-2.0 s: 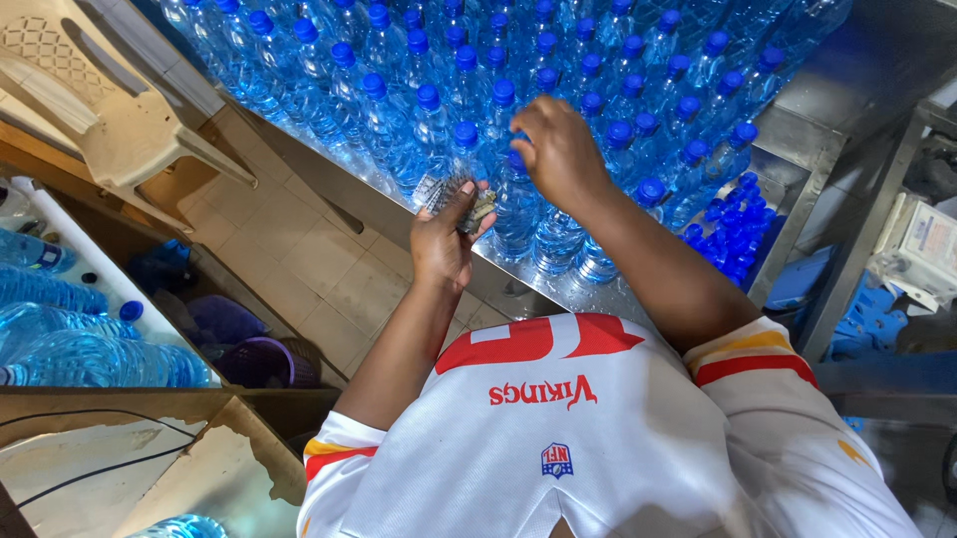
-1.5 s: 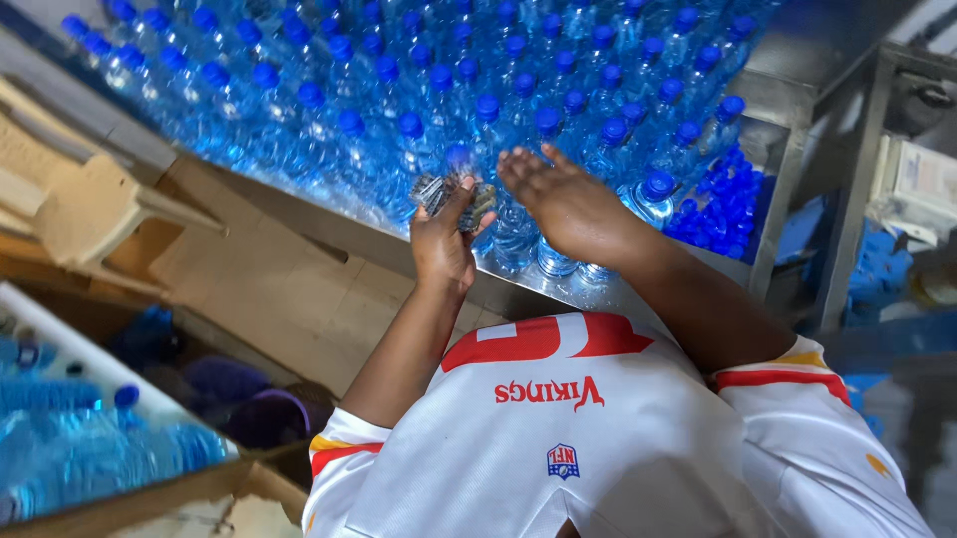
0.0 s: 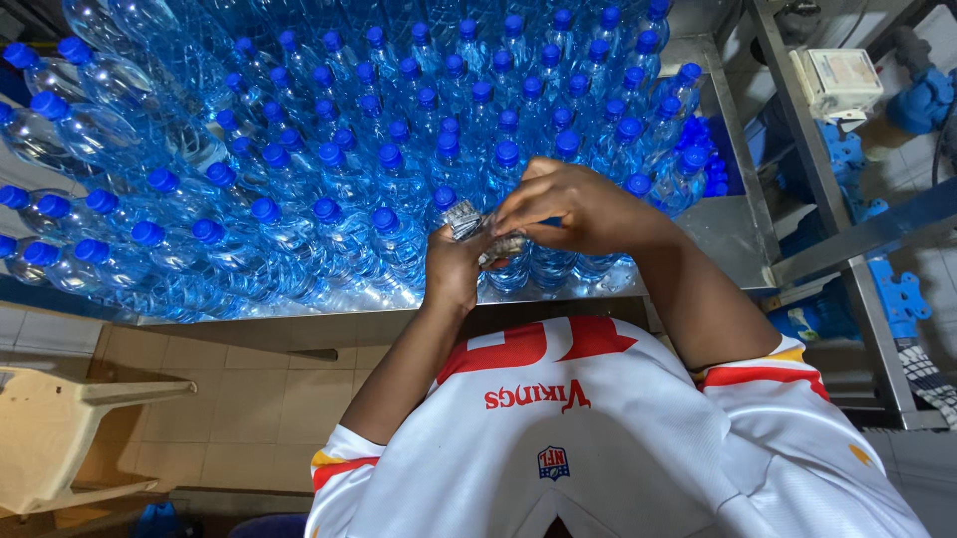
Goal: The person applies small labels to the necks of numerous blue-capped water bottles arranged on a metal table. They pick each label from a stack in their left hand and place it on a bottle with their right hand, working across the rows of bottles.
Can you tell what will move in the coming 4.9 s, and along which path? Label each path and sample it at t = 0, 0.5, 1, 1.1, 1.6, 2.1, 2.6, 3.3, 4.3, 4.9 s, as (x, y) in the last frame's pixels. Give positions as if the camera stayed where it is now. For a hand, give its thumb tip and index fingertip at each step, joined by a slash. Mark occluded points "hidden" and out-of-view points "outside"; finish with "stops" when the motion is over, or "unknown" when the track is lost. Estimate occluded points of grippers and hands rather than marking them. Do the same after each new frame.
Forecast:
stack of clear plastic labels: (481, 233) (456, 225) (442, 234) (443, 233) (458, 228) (462, 227) (467, 230) (475, 232) (467, 232) (465, 232)
left hand: (500, 228)/(492, 219) (472, 214)/(459, 207) (458, 225)/(447, 217) (456, 224)/(422, 228) (480, 215)/(476, 212) (486, 216)/(478, 208) (489, 226)/(481, 218) (495, 226)/(488, 218) (486, 230)/(482, 219) (482, 223)/(477, 219)
right hand: (517, 229)/(492, 235) (519, 146)/(516, 130) (503, 135)/(503, 134) (497, 165)/(488, 122) (483, 221)/(485, 212) (491, 213)/(492, 202) (506, 242)/(500, 231) (518, 218)/(505, 206) (517, 234)/(513, 213) (533, 223)/(508, 220)

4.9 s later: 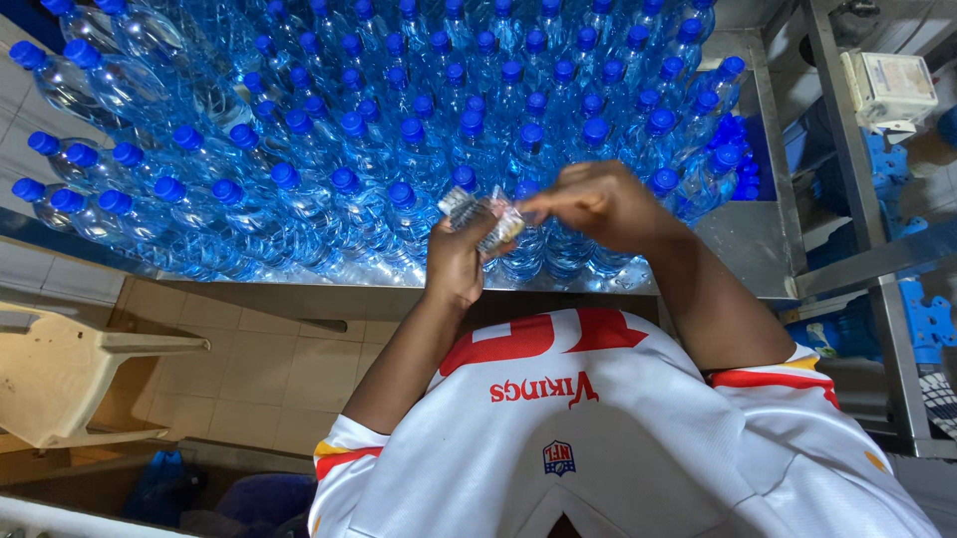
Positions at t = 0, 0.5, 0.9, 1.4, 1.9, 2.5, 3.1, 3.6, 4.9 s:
stack of clear plastic labels: (480, 215) (441, 219) (436, 232) (413, 240) (407, 209) (402, 226) (379, 196) (326, 198) (330, 154)
left hand: (498, 207)/(494, 203) (457, 208)/(447, 206) (454, 221)/(448, 215) (439, 234)/(438, 227) (428, 196)/(424, 192) (420, 207)/(414, 209) (397, 196)/(403, 184) (344, 205)/(350, 202) (343, 149)/(354, 145)
right hand: (549, 211)/(524, 205) (517, 188)/(515, 175) (506, 230)/(497, 181) (441, 233)/(443, 229) (477, 180)/(469, 169) (464, 217)/(438, 177) (410, 187)/(409, 180) (347, 206)/(353, 197) (451, 106)/(455, 95)

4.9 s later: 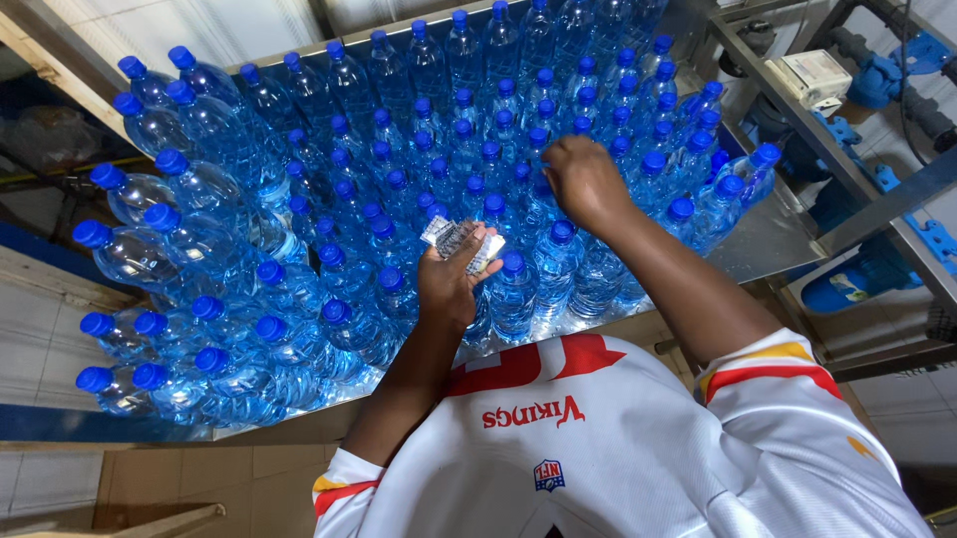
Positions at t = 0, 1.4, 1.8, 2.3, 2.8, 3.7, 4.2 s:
stack of clear plastic labels: (462, 242) (437, 247) (429, 258) (442, 261) (446, 269) (425, 301) (465, 288)
left hand: (481, 232)/(477, 228) (458, 237)/(453, 233) (450, 247)/(442, 244) (474, 250)/(462, 249) (470, 265)/(465, 263) (449, 295)/(444, 293) (500, 294)/(491, 283)
right hand: (544, 173)/(544, 163) (510, 205)/(504, 199) (490, 190)/(490, 186) (473, 270)/(471, 246) (481, 268)/(482, 262) (495, 279)/(485, 257) (495, 287)/(497, 278)

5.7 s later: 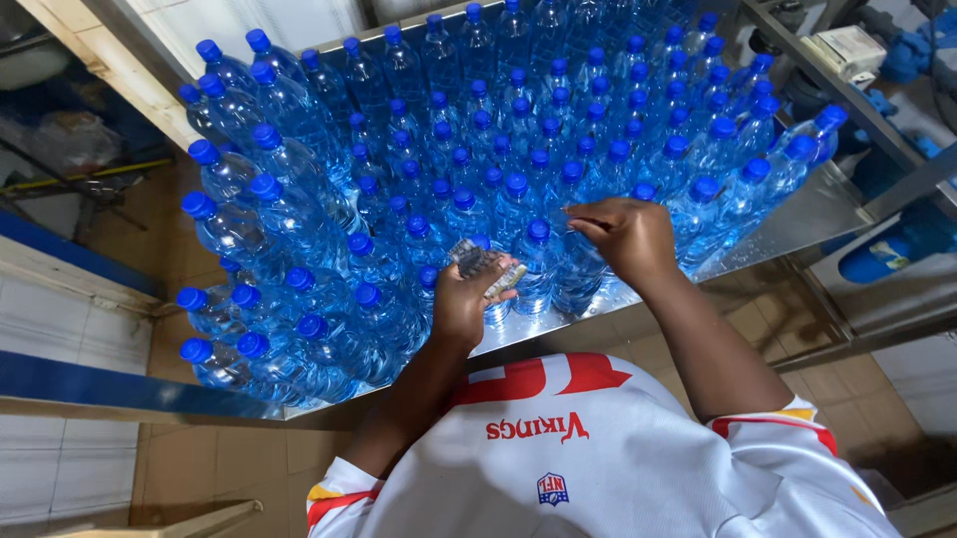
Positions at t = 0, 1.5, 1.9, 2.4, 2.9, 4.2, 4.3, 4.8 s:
stack of clear plastic labels: (486, 267) (481, 265) (502, 261) (518, 264) (511, 274) stops
small clear plastic label: hidden hidden (539, 221) (543, 231) stops
left hand: (507, 259)/(502, 259) (502, 260)/(501, 249) (534, 257)/(527, 221) (556, 265)/(550, 242) (556, 274)/(553, 272) (541, 270)/(543, 268) stops
right hand: (569, 221)/(566, 213) (547, 205)/(534, 201) (552, 228)/(552, 201) (557, 233)/(551, 212) (555, 238)/(549, 222) (565, 233)/(554, 233) (566, 228)/(549, 227) (565, 235)/(545, 227)

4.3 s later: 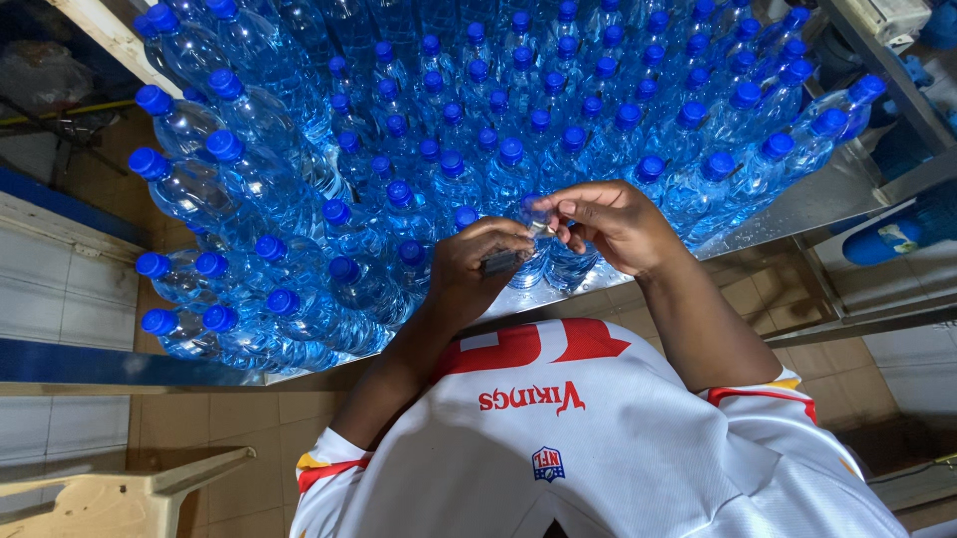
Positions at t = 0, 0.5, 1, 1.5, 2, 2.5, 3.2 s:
stack of clear plastic labels: (501, 259) (498, 258) (494, 259) (443, 230) (442, 231) (468, 236) (454, 235)
left hand: (527, 253)/(530, 250) (523, 251)/(527, 249) (526, 260)/(526, 256) (464, 219)/(465, 216) (467, 220)/(463, 215) (501, 235)/(491, 228) (488, 239)/(481, 231)
right hand: (561, 207)/(542, 205) (560, 215)/(538, 205) (559, 212)/(552, 191) (535, 206)/(533, 197) (534, 231)/(508, 200) (500, 239)/(505, 230) (521, 229)/(490, 225)

